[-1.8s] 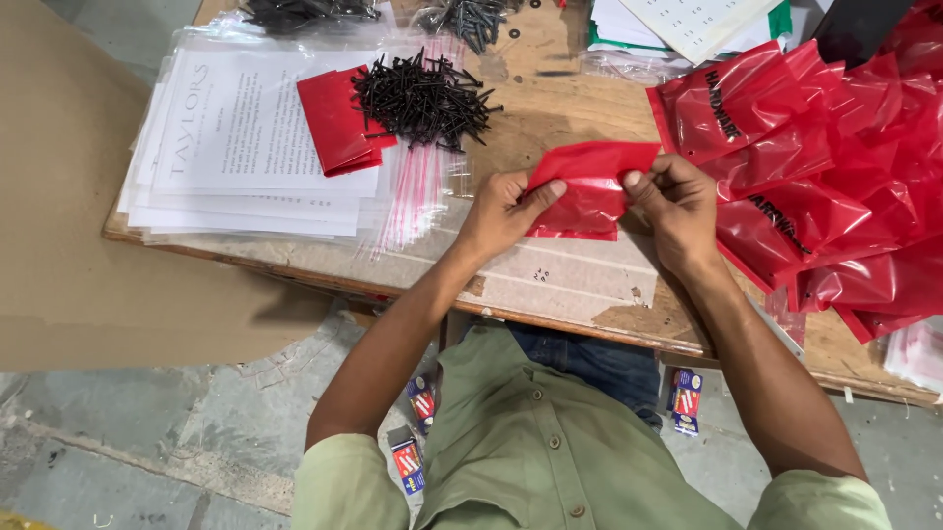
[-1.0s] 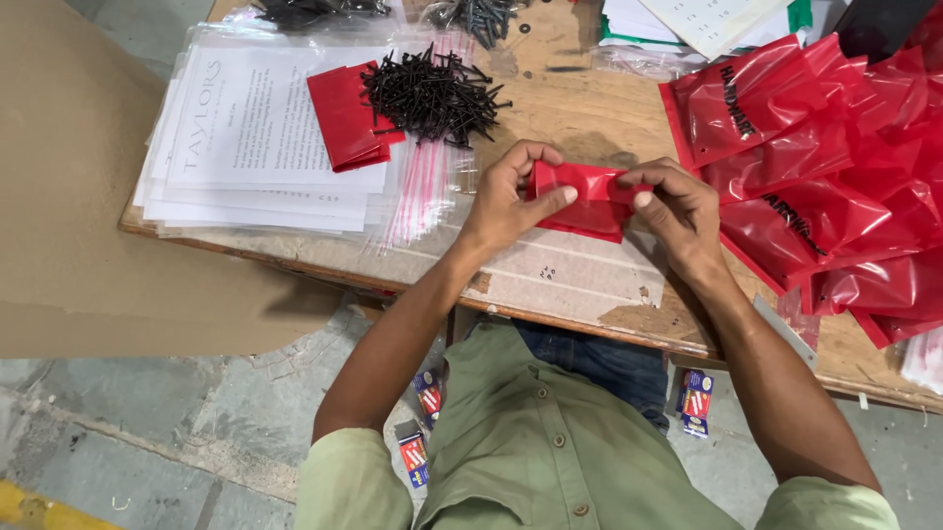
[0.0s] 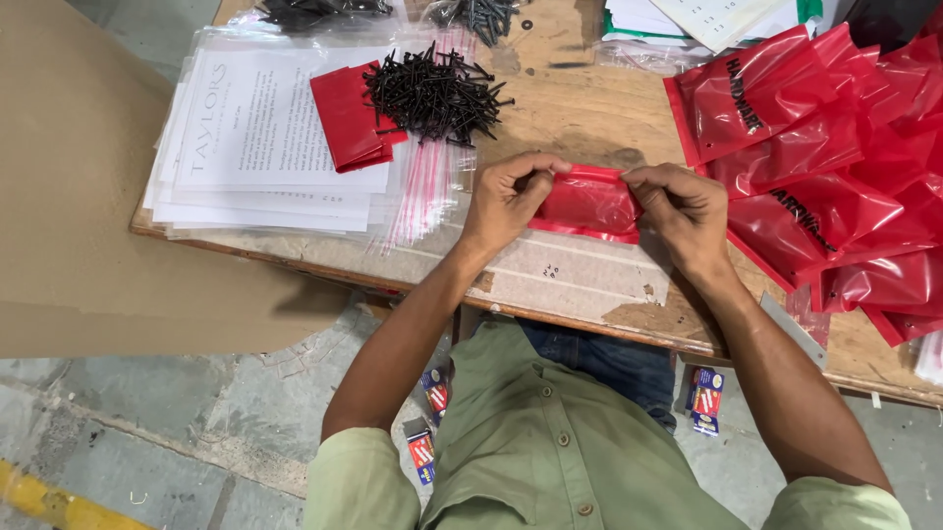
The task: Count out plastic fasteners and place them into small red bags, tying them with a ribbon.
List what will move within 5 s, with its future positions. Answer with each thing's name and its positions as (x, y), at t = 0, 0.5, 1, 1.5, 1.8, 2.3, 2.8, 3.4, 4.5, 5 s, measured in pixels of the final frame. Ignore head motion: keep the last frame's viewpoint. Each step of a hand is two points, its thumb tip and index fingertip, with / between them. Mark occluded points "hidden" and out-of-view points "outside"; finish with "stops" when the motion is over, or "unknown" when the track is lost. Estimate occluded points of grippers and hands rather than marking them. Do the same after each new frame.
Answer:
small red plastic hardware bag: (588, 202) (593, 201) (589, 207) (592, 211) (589, 209) (587, 214) (607, 208) (591, 205) (584, 207) (585, 212)
left hand: (547, 177)/(563, 167) (567, 186)/(566, 170) (565, 182)/(569, 170) (576, 201)/(574, 187) (578, 203)/(579, 188) (577, 206)/(587, 193) (595, 229)/(605, 200) (579, 218)/(581, 194) (574, 214)/(549, 215) (579, 217)/(587, 197)
right hand: (639, 185)/(629, 177) (628, 191)/(630, 169) (626, 189)/(624, 182) (617, 204)/(614, 190) (607, 208)/(614, 168) (610, 202)/(609, 191) (633, 190)/(630, 185) (610, 221)/(611, 208) (599, 218)/(592, 193) (603, 206)/(595, 205)

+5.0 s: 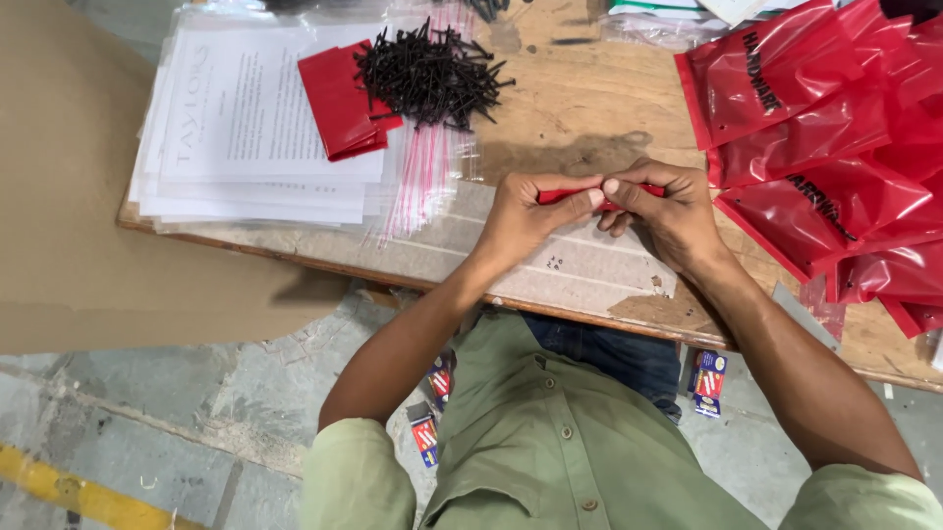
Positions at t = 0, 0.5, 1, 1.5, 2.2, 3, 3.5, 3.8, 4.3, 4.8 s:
small red plastic hardware bag: (598, 194) (562, 240) (348, 314) (441, 312) (430, 306) (659, 327) (597, 233) (575, 218) (575, 207) (601, 253)
red ribbon: hidden hidden hidden hidden (485, 348) (565, 277) (482, 258) (467, 241) (461, 229) (487, 245)
left hand: (591, 200)/(601, 179) (547, 245)/(551, 226) (330, 326)/(322, 298) (422, 311)/(412, 292) (405, 310)/(413, 299) (610, 313)/(631, 260) (565, 236)/(574, 223) (545, 218)/(553, 206) (547, 207)/(553, 194) (582, 253)/(583, 240)
right hand: (618, 188)/(609, 187) (583, 236)/(578, 221) (473, 358)/(465, 320) (467, 327)/(464, 309) (542, 377)/(536, 383) (726, 279)/(707, 254) (682, 270)/(672, 247) (652, 293)/(639, 266) (612, 306)/(611, 273) (612, 213)/(592, 207)

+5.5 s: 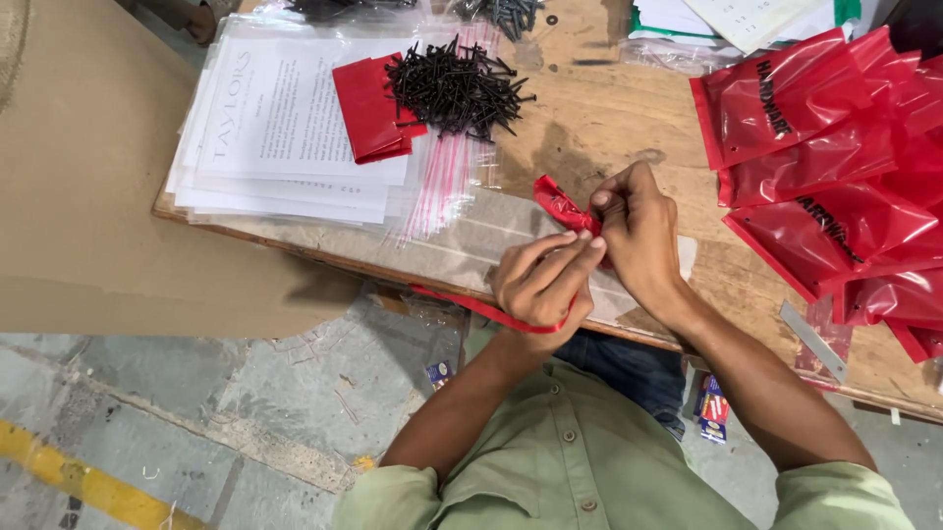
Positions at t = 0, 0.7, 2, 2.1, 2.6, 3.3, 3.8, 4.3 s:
small red plastic hardware bag: (576, 215) (583, 209) (595, 259) (596, 254) (595, 248) (593, 239) (595, 231) (593, 229)
red ribbon: (498, 315) (509, 266) (522, 203) (526, 212) (526, 245) (515, 259) (500, 224) (469, 289)
left hand: (574, 264)/(594, 235) (578, 237)/(579, 219) (585, 224)/(599, 216) (587, 205)/(601, 199) (588, 216)/(605, 189) (588, 224)/(584, 217) (569, 253)/(570, 242) (571, 240)/(586, 209)
right hand: (614, 198)/(612, 192) (621, 178)/(626, 181) (613, 236)/(599, 232) (613, 237)/(595, 227) (595, 240)/(594, 210) (605, 222)/(603, 217) (611, 223)/(596, 208) (602, 210)/(605, 204)

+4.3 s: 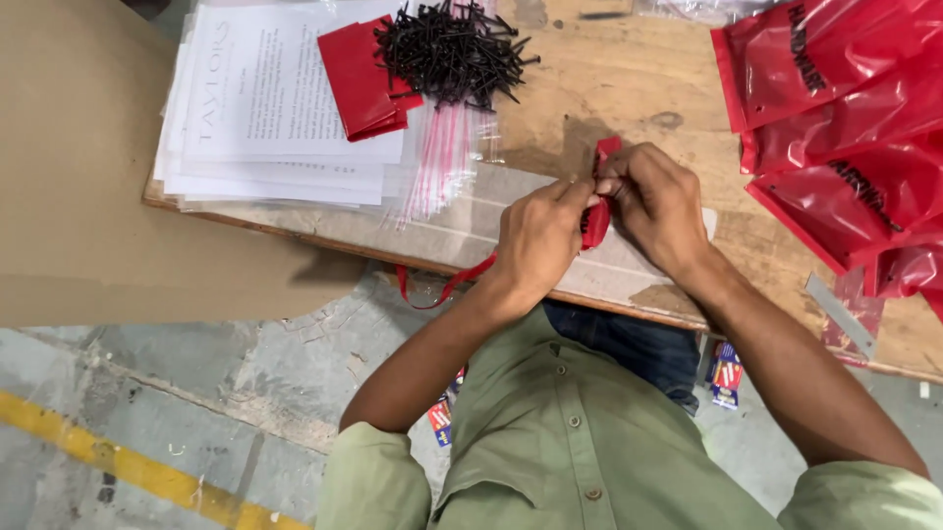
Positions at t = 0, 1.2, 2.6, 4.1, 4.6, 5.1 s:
small red plastic hardware bag: (598, 203) (558, 234) (570, 198) (543, 190) (542, 192) (550, 188)
red ribbon: (471, 272) (568, 198) (566, 179) (504, 254) (504, 251) (516, 196)
left hand: (576, 217)/(590, 183) (569, 213)/(561, 192) (546, 211)/(569, 183) (547, 182)/(552, 188) (545, 182)/(557, 188) (536, 188)/(535, 180)
right hand: (607, 183)/(610, 176) (587, 200)/(589, 182) (576, 186)/(573, 167) (562, 207)/(563, 189) (556, 204)/(562, 180) (585, 178)/(581, 174)

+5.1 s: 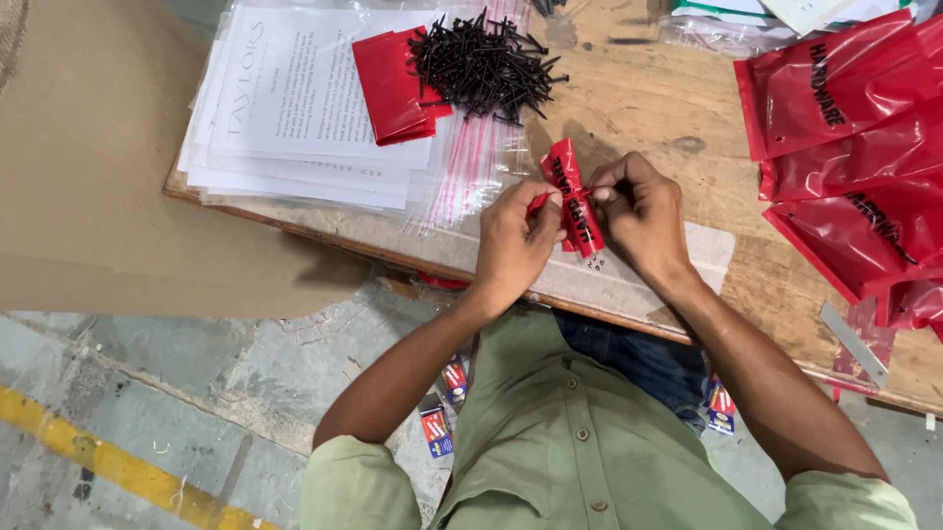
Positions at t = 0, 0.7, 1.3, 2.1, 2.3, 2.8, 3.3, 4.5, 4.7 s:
small red plastic hardware bag: (572, 199) (568, 207) (573, 220) (580, 224) (582, 220) (590, 214) (608, 222) (605, 213) (622, 235)
red ribbon: (538, 203) (540, 202) (419, 273) (421, 274) (419, 278) (427, 273) (436, 274) (446, 268) (451, 274)
left hand: (559, 197)/(559, 190) (548, 202)/(553, 196) (545, 217)/(555, 201) (542, 221)/(554, 220) (546, 217)/(558, 211) (575, 220)/(577, 206) (590, 227)/(596, 207) (609, 237)/(619, 233) (614, 241)/(613, 222)
right hand: (606, 192)/(604, 188) (582, 198)/(583, 199) (593, 198)/(607, 198) (611, 199)/(619, 206) (610, 207)/(614, 208) (615, 195)/(611, 199) (632, 198)/(636, 202) (634, 233)/(630, 206) (628, 225)/(621, 206)

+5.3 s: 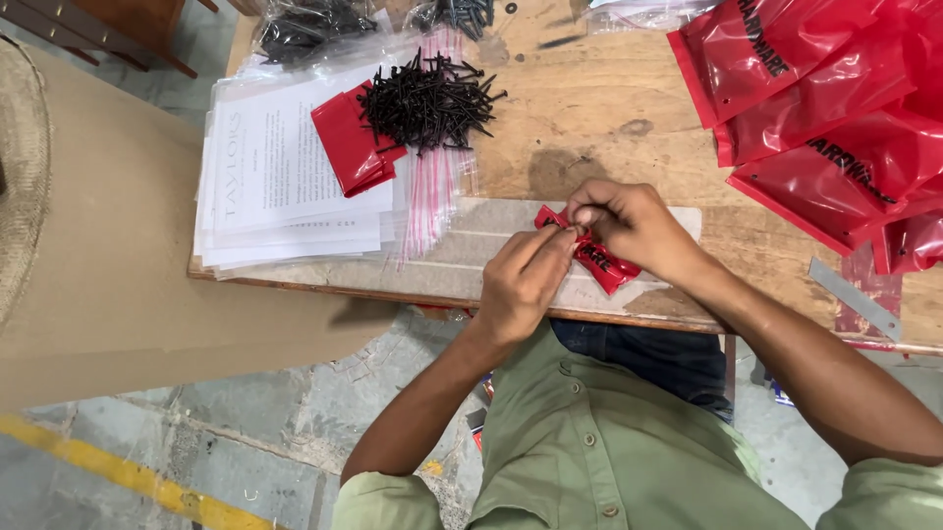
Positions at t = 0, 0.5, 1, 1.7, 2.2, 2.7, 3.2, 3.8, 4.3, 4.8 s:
small red plastic hardware bag: (588, 249) (576, 249) (575, 254) (576, 252) (575, 246) (576, 246) (570, 247) (556, 236) (575, 63) (599, 73)
red ribbon: (435, 309) (431, 312) (433, 318) (517, 313) (428, 313) (533, 259) (532, 259) (525, 255) (542, 186) (537, 212)
left hand: (570, 251)/(570, 231) (565, 250)/(562, 233) (561, 260)/(565, 236) (567, 248)/(575, 246) (571, 249)/(575, 248) (560, 248)/(556, 245) (559, 249)/(555, 246) (556, 244)/(551, 240) (523, 254)/(520, 250) (499, 322)/(489, 301)
right hand: (586, 218)/(574, 214) (584, 236)/(574, 220) (581, 236)/(569, 227) (593, 269)/(585, 245) (580, 265)/(583, 239) (590, 255)/(597, 234) (591, 248)/(585, 236) (562, 268)/(564, 223) (602, 91)/(579, 63) (784, 309)/(805, 247)

